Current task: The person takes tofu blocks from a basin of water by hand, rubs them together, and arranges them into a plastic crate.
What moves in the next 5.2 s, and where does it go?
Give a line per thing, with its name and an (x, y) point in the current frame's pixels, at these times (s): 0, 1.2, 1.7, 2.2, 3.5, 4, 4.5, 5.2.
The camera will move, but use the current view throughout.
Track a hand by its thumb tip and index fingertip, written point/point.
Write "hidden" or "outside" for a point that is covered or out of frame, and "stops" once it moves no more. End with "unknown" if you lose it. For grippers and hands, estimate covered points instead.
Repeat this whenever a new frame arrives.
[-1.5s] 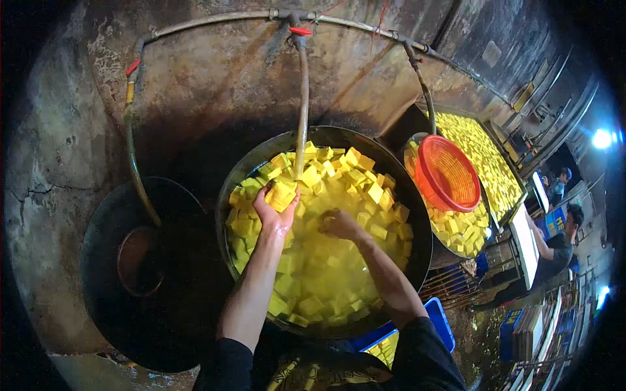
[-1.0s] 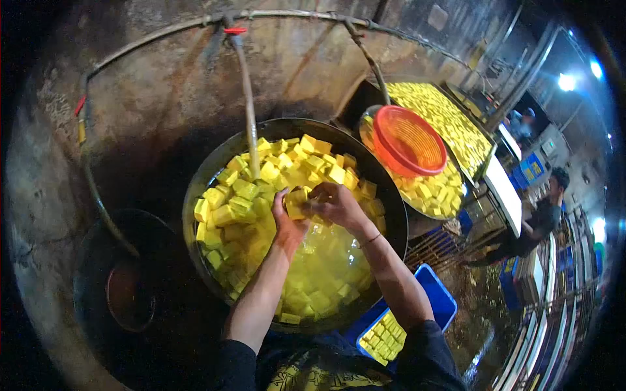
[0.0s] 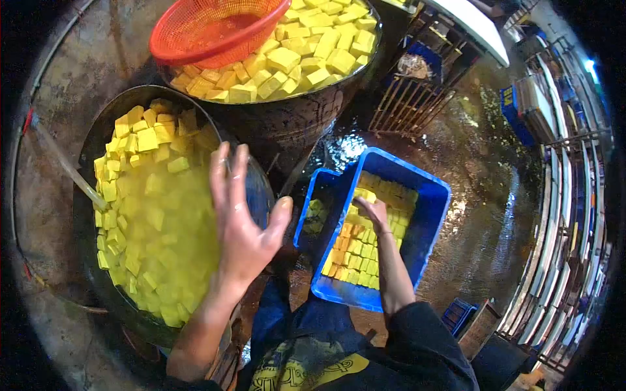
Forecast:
stack of yellow tofu blocks: hidden hidden hidden (145, 229) (79, 266) (85, 262) (102, 240) (393, 222)
left hand: (283, 200)/(245, 148) (189, 267)/(191, 259) (179, 216)/(177, 208) (143, 231)/(147, 219) (76, 275)/(71, 265) (80, 269)/(77, 259) (102, 223)/(102, 215) (360, 185)/(349, 170)
right hand: (359, 199)/(361, 203) (215, 218)/(212, 206) (147, 204)/(146, 188) (141, 200)/(143, 192) (130, 271)/(130, 265) (128, 283)/(132, 273) (91, 261)/(93, 233) (403, 223)/(391, 211)

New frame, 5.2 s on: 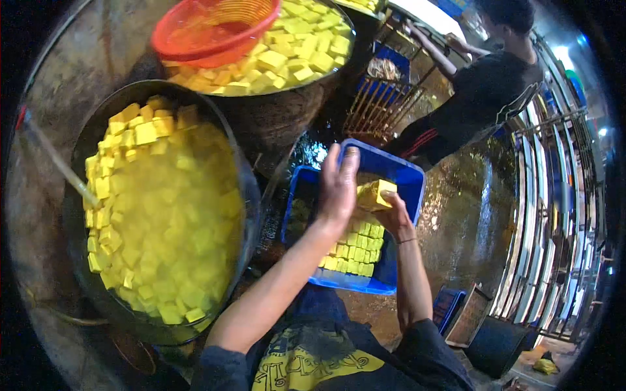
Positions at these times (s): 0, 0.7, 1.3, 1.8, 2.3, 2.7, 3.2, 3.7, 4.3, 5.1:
stack of yellow tofu blocks: (377, 195) (363, 215) hidden hidden hidden hidden hidden hidden hidden hidden
stack of yellow tofu blocks: hidden hidden hidden (144, 256) (133, 255) (119, 236) (118, 208) (73, 250) (74, 268) (86, 247)
left hand: (349, 150)/(336, 146) (254, 160)/(235, 125) (207, 256)/(207, 241) (147, 264)/(145, 258) (138, 268)/(133, 247) (107, 228)/(115, 222) (116, 203)/(118, 194) (68, 258)/(63, 245) (70, 278)/(66, 267) (79, 233)/(78, 224)
right hand: (386, 194)/(374, 186) (358, 218)/(369, 210) (199, 226)/(199, 218) (220, 228)/(222, 219) (138, 208)/(128, 199) (124, 200)/(123, 192) (102, 215)/(103, 200) (122, 208)/(126, 193) (80, 245)/(92, 234) (82, 259)/(85, 242)

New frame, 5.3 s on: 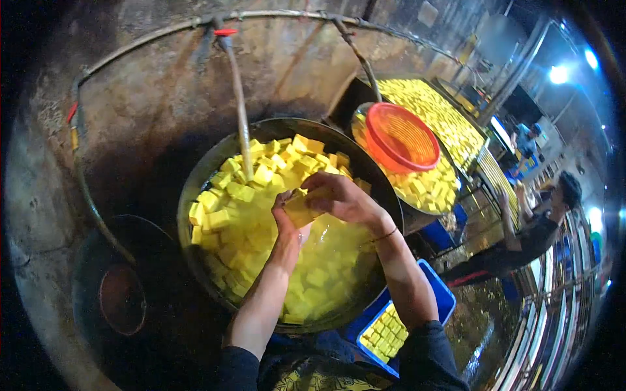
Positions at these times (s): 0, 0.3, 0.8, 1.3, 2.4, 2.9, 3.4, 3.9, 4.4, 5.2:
stack of yellow tofu blocks: (301, 208) (382, 218) (422, 286) hidden hidden hidden hidden hidden hidden hidden
stack of yellow tofu blocks: hidden hidden hidden hidden hidden (276, 220) (295, 204) (236, 188) (194, 199) (286, 198)
left hand: (287, 189)/(300, 187) (364, 194)/(381, 189) (453, 237)/(442, 222) (403, 206)/(387, 183) (311, 286)/(315, 281) (276, 207)/(280, 207) (278, 198)/(287, 194) (216, 189)/(228, 175) (174, 198)/(185, 186) (271, 192)/(280, 183)
right hand: (308, 205)/(304, 188) (379, 232)/(381, 190) (425, 284)/(419, 282) (383, 294)/(388, 295) (338, 238)/(334, 238) (307, 218)/(308, 213) (302, 195)/(302, 191) (263, 220)/(267, 203) (232, 261)/(238, 242) (300, 199)/(304, 191)

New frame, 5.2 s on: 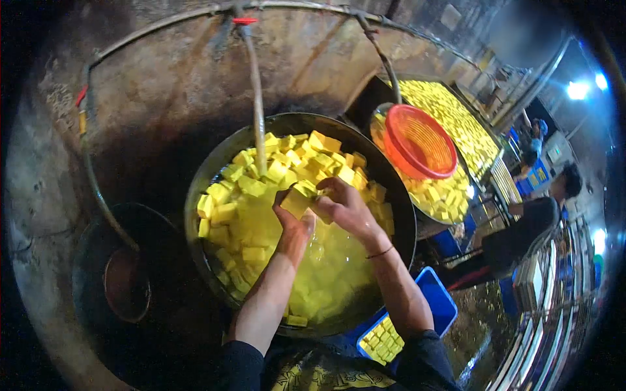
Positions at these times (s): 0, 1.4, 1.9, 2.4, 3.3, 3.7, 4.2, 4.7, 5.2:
stack of yellow tofu blocks: (300, 198) (417, 323) hidden hidden hidden hidden hidden hidden hidden
stack of yellow tofu blocks: hidden hidden hidden (311, 266) (281, 208) (295, 199) (250, 194) (218, 185) (241, 190)
left hand: (285, 190)/(295, 182) (458, 277)/(452, 266) (327, 303)/(330, 288) (305, 276)/(316, 262) (277, 193)/(284, 194) (285, 188)/(294, 187) (228, 194)/(241, 178) (195, 183)/(207, 169) (220, 183)/(235, 171)
right hand: (315, 202)/(320, 193) (405, 314)/(414, 315) (411, 265)/(416, 253) (329, 252)/(327, 241) (316, 189)/(308, 184) (304, 197)/(304, 185) (279, 185)/(275, 168) (286, 211)/(293, 210) (304, 240)/(304, 233)

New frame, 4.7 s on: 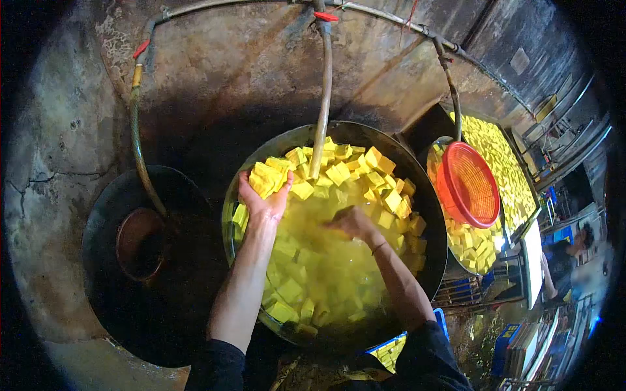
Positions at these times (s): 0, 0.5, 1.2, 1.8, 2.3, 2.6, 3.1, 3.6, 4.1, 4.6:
stack of yellow tofu blocks: (268, 178) (290, 189) (390, 244) (469, 346) hidden hidden hidden hidden hidden hidden
yellow tofu block: hidden hidden hidden hidden hidden hidden hidden (346, 246) (453, 291) hidden
left hand: (245, 169)/(260, 158) (271, 176)/(289, 169) (373, 219)/(385, 221) (483, 324)/(472, 313) (481, 292)/(479, 279) (448, 266)/(446, 245) (320, 278)/(322, 271) (347, 259)/(354, 243) (394, 269)/(410, 242) (312, 267)/(321, 254)
right hand: (328, 221)/(334, 221) (336, 253)/(337, 245) (394, 250)/(409, 226) (471, 351)/(470, 335) (408, 318)/(413, 327) (404, 322)/(408, 324) (416, 302)/(420, 286) (368, 289)/(367, 281) (454, 292)/(450, 282) (397, 302)/(399, 282)

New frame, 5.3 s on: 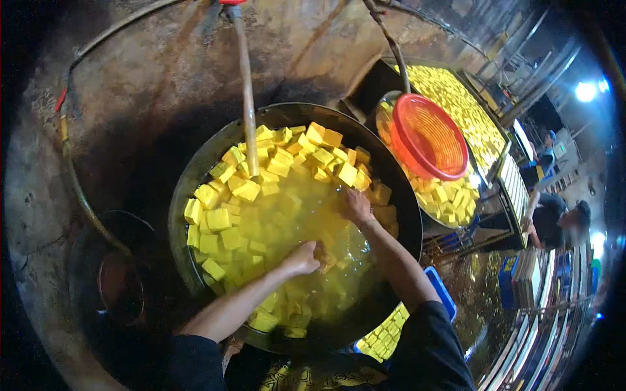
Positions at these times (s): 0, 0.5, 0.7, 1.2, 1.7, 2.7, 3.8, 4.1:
stack of yellow tofu blocks: (324, 259) (318, 216) (323, 213) (246, 193) (196, 202) (383, 244) (404, 299) (427, 298)
left hand: (314, 262)/(314, 248) (305, 202)/(313, 200) (312, 199)/(323, 197) (222, 190)/(236, 176) (171, 205)/(182, 188) (372, 216)/(389, 214) (450, 299)/(445, 280) (334, 305)/(328, 282)
right hand: (336, 202)/(344, 197) (336, 219)/(337, 210) (326, 215)/(327, 205) (284, 194)/(289, 183) (231, 244)/(237, 239) (382, 252)/(413, 203) (408, 308)/(413, 310) (444, 278)/(449, 273)

